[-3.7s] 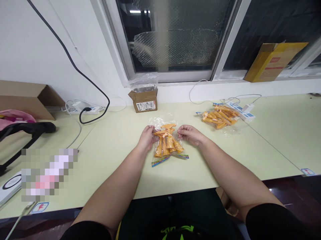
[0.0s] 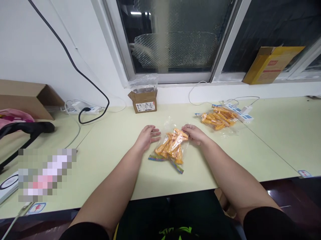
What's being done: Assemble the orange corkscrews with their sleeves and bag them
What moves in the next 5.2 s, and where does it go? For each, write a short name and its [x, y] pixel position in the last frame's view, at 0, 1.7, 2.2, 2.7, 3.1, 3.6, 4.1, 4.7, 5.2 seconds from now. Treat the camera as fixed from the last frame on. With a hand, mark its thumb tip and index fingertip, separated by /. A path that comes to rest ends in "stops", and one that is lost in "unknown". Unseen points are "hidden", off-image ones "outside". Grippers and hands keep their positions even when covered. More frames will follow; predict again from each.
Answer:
clear plastic bag with colorful header: [171, 145] [188, 124] [188, 124] [188, 124] [185, 122] [176, 140] [177, 138] [185, 128] [184, 128]
left hand: [155, 126]/[154, 128] [168, 145]/[170, 145] [167, 144]/[169, 145] [167, 145]/[169, 146] [167, 137]/[169, 139] [166, 134]/[172, 131] [164, 134]/[163, 129] [166, 136]/[165, 129] [167, 136]/[165, 128]

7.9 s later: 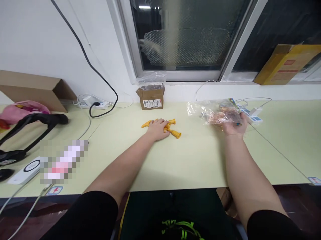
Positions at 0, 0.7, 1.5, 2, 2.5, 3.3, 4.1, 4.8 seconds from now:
clear plastic bag with colorful header: [213, 112] [185, 122] [178, 127] [178, 132] [177, 136] [183, 144] [179, 126] [177, 125]
bunch of orange corkscrews and sleeves: [161, 127] [147, 128] stops
right hand: [241, 113]/[243, 113] [194, 121]/[196, 120] [197, 119]/[195, 117] [190, 130]/[185, 123] [191, 133]/[186, 126] [191, 132]/[185, 120] [188, 128]/[184, 123] [191, 130]/[190, 129]

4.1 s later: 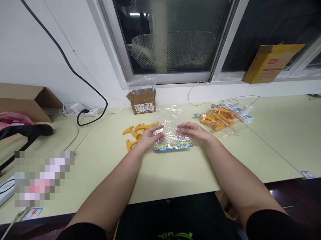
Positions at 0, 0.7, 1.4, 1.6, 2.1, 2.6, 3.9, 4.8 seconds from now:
clear plastic bag with colorful header: [172, 130] [169, 128] [167, 126] [171, 119] [178, 111] [175, 111] stops
clear plastic bag with colorful header: [214, 121] [214, 121] [214, 121] [214, 121] [214, 121] [214, 121] [208, 125] [177, 129]
left hand: [164, 133]/[164, 126] [162, 133]/[152, 116] [163, 131]/[148, 116] [166, 136]/[154, 117] [172, 145]/[173, 136] [172, 148]/[176, 142] [168, 140]/[168, 140] [153, 133]/[153, 130]
right hand: [182, 131]/[178, 126] [185, 133]/[184, 132] [179, 132]/[177, 128] [181, 127]/[181, 123] [185, 125]/[188, 119] [178, 122]/[177, 119] [199, 127]/[202, 119] [184, 131]/[182, 122]

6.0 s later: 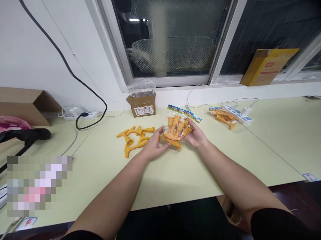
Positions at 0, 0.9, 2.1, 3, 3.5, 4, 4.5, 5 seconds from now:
clear plastic bag with colorful header: [179, 128] [184, 130] hidden [223, 108] [210, 110] [181, 118] [174, 124] [173, 115]
bunch of orange corkscrews and sleeves: hidden [183, 136] [189, 143] [184, 145] stops
left hand: [169, 144]/[164, 127] [174, 149]/[169, 134] [177, 152]/[179, 145] [177, 152]/[179, 146] [177, 152]/[178, 144] [155, 128]/[154, 123] [150, 126]/[146, 126] [154, 128]/[147, 122]
right hand: [189, 120]/[183, 121] [196, 115]/[193, 118] unknown

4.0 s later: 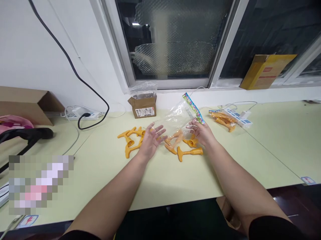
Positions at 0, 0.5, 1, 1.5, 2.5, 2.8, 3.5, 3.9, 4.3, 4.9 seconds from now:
clear plastic bag with colorful header: [182, 120] [175, 125] [174, 116] [170, 124] [171, 136] [169, 138] [169, 144] [169, 144] [170, 145] [172, 148]
left hand: [156, 129]/[155, 124] [151, 127]/[147, 127] [155, 129]/[148, 123] [156, 128]/[151, 126] [149, 124]/[152, 125] [148, 124]/[152, 124] [153, 129]/[153, 130] [151, 128]/[154, 125] [154, 128]/[155, 124] [161, 133]/[162, 130]
right hand: [193, 121]/[194, 121] [195, 121]/[195, 125] [189, 124]/[192, 123] [182, 135]/[182, 126] [187, 132]/[183, 127] [183, 134]/[179, 127] [183, 135]/[184, 131] [182, 138]/[184, 132] [184, 135]/[184, 132] [185, 135]/[180, 125]

